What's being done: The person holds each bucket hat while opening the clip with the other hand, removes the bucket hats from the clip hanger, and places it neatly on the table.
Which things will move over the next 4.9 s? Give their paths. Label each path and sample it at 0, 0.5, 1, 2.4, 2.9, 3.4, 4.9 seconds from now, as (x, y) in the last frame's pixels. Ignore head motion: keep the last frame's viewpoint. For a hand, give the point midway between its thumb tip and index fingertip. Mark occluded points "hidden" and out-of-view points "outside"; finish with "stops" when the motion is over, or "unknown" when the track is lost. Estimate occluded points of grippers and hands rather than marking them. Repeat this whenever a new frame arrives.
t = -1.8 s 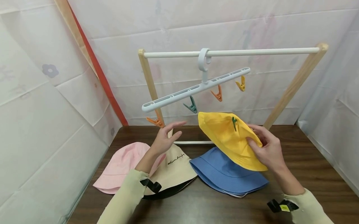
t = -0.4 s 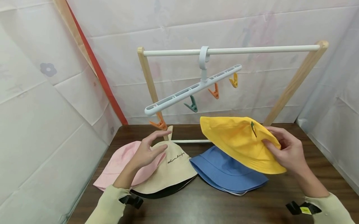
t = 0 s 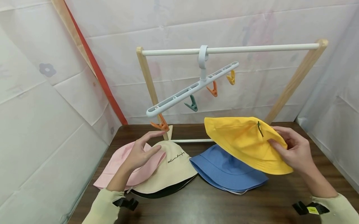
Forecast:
yellow bucket hat: (248, 144) (259, 147) (267, 145) (278, 162) (283, 169) (283, 170) (282, 164)
left hand: (158, 140) (155, 140) (153, 143) (143, 144) (142, 144) (144, 146) (141, 147)
right hand: (267, 135) (281, 138) (290, 136) (295, 150) (297, 155) (295, 155) (291, 152)

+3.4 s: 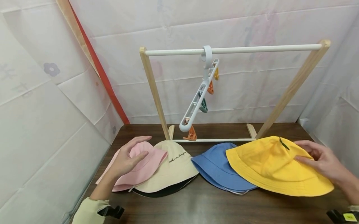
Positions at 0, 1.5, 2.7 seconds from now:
left hand: (143, 146) (140, 147) (135, 149)

